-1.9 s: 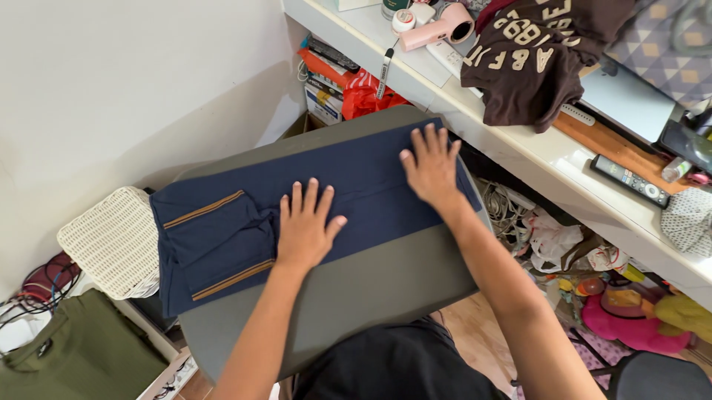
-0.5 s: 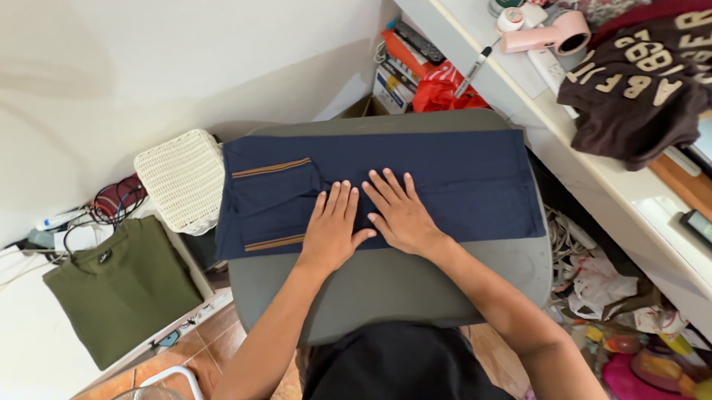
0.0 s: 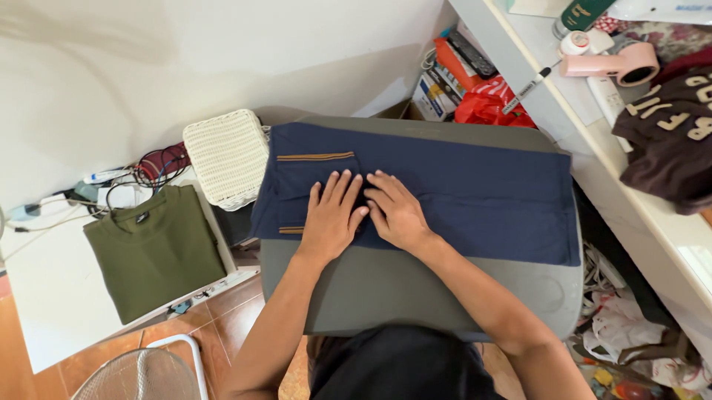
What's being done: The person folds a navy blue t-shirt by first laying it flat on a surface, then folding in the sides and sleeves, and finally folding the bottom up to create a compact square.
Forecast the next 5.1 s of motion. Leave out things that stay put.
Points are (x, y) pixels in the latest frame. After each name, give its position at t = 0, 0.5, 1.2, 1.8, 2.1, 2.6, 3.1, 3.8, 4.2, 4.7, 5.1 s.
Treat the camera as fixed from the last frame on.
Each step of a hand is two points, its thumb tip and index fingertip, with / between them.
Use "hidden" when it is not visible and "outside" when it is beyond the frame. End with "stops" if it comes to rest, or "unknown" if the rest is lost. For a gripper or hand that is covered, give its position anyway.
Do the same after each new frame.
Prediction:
navy blue t-shirt: (416, 194) (416, 194) (416, 194) (416, 194) (416, 194) (416, 194) (407, 197) (404, 194) (394, 190) (378, 191) (379, 189)
left hand: (366, 209)/(357, 179) (288, 203)/(269, 176) (318, 152)/(302, 128) (357, 174)/(350, 149) (384, 191)/(373, 163) (460, 236)/(452, 187) (495, 247)/(492, 199) (501, 229)/(499, 202) (452, 185)/(449, 186) (428, 188)/(426, 176) (414, 185)/(414, 173)
right hand: (371, 206)/(364, 187) (348, 206)/(347, 177) (337, 187)/(336, 158) (400, 174)/(409, 146) (442, 175)/(455, 147) (509, 183)/(533, 159) (546, 196)/(575, 193) (563, 196)/(578, 198) (503, 178)/(516, 175) (480, 181)/(498, 169) (487, 188)/(505, 174)

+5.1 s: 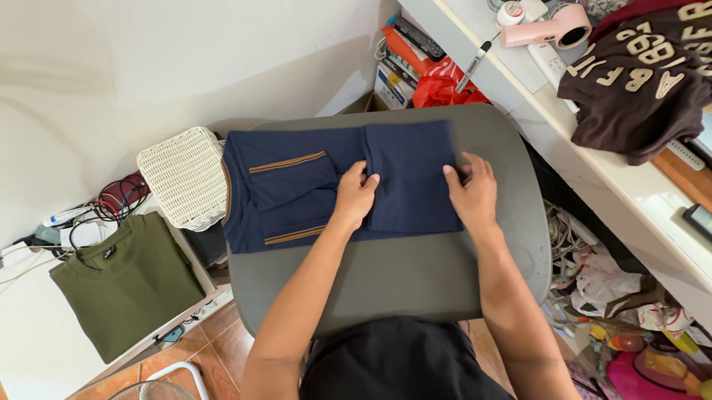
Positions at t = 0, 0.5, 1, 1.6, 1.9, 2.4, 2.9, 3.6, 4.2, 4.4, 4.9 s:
navy blue t-shirt: (343, 186) (341, 184) (341, 184) (341, 184) (341, 184) (341, 184) (341, 184) (347, 184) (410, 183) (387, 185) (355, 189)
left hand: (377, 177)/(377, 165) (402, 179)/(390, 150) (399, 199)/(390, 167) (371, 216)/(365, 188) (395, 189)/(398, 168) (404, 187)/(399, 158) (403, 191)/(397, 159) (341, 193)/(323, 159) (386, 214)/(367, 183) (359, 189)/(348, 172) (319, 174)/(313, 180)
right hand: (448, 170)/(464, 154) (414, 181)/(427, 149) (413, 153)/(428, 121) (405, 215)/(411, 172) (408, 239)/(399, 206) (414, 211)/(414, 195) (406, 165)/(417, 134) (443, 180)/(444, 175) (504, 157)/(501, 140) (456, 157)/(455, 137) (336, 202)/(331, 185)

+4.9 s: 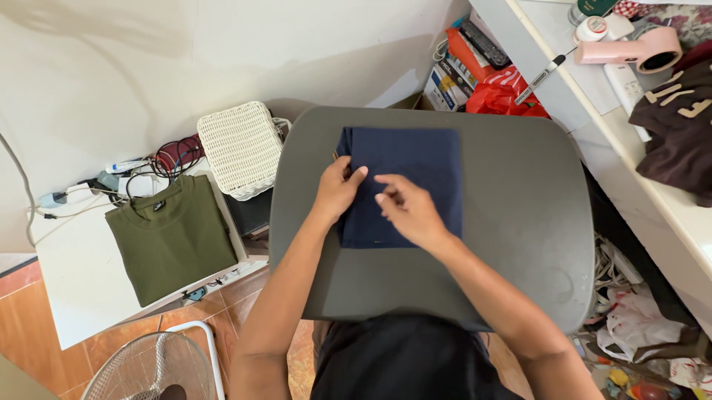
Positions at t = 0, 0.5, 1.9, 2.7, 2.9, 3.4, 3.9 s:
left hand: (364, 168)/(356, 173) (352, 178)/(338, 152) (394, 213)/(380, 180) (391, 190)/(377, 159) (377, 155)/(362, 127) (393, 227)/(382, 188) (366, 205)/(365, 168)
right hand: (379, 197)/(376, 180) (411, 202)/(413, 178) (392, 241)/(391, 203) (405, 173)/(409, 139) (409, 176)/(416, 142) (395, 245)/(394, 204) (406, 196)/(412, 157)

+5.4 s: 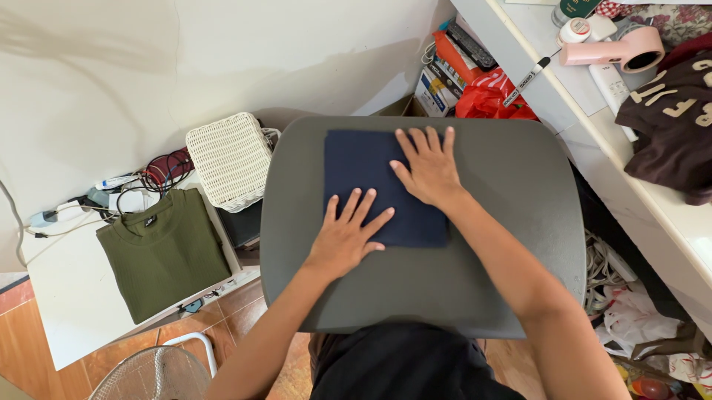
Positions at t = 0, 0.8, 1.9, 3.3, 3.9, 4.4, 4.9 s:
navy blue t-shirt: (387, 188) (392, 210) (389, 218) (390, 203) (392, 179) (402, 168) (404, 185)
left hand: (383, 248)/(391, 209) (374, 195)/(358, 164) (365, 163)/(357, 134) (364, 159)/(350, 131) (352, 140)/(351, 124) (346, 208)/(363, 194) (344, 249)/(347, 232)
right hand: (395, 164)/(401, 131) (420, 198)/(433, 179) (420, 235)/(447, 204) (405, 158)/(408, 132) (431, 144)/(430, 127) (449, 212)/(437, 199) (441, 251)/(433, 235)

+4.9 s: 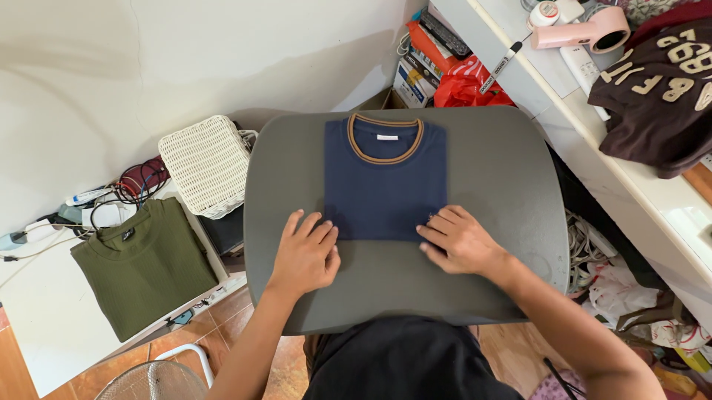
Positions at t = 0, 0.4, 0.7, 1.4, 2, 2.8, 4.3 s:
navy blue t-shirt: (386, 180) (385, 181) (385, 181) (387, 205) (380, 205) (376, 208) (374, 210)
left hand: (330, 248)/(332, 231) (395, 215)/(364, 182) (383, 215)/(359, 179) (317, 156)/(305, 129) (388, 214)/(367, 178) (358, 178)/(343, 149) (364, 181)/(356, 156)
right hand: (426, 243)/(418, 228) (374, 194)/(361, 162) (383, 162)/(375, 133) (397, 233)/(406, 196) (378, 176)/(376, 139) (399, 198)/(418, 166) (382, 197)/(388, 164)

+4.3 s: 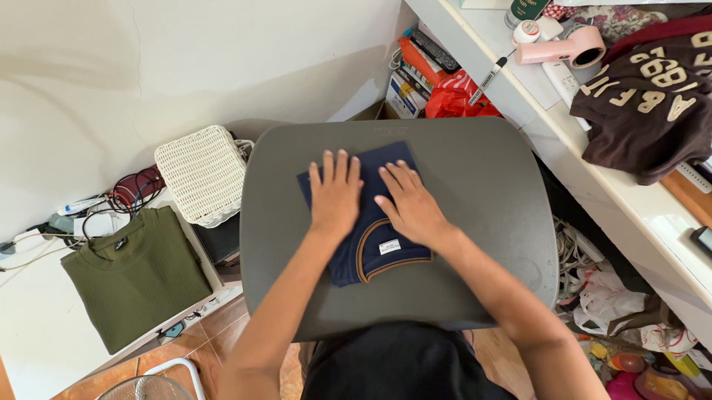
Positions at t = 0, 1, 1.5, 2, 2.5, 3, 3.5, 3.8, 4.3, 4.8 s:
navy blue t-shirt: (370, 213) (381, 213) (373, 217) (378, 208) (400, 195) (385, 192) (371, 187) (371, 191) (375, 197) (375, 197)
left hand: (360, 185)/(353, 160) (353, 182)/(351, 155) (373, 193)/(367, 167) (365, 227)/(359, 193) (413, 249)/(403, 204) (352, 199)/(355, 161) (408, 250)/(401, 206) (368, 230)/(358, 186) (361, 199)/(336, 168) (322, 164)/(303, 140)
right hand: (378, 201)/(383, 168) (403, 190)/(407, 162) (390, 189)/(401, 161) (376, 156)/(388, 150) (441, 164)/(448, 158) (416, 208)/(427, 181) (417, 177)/(423, 158) (417, 202)/(430, 180) (371, 193)/(379, 157) (372, 212)/(379, 173)

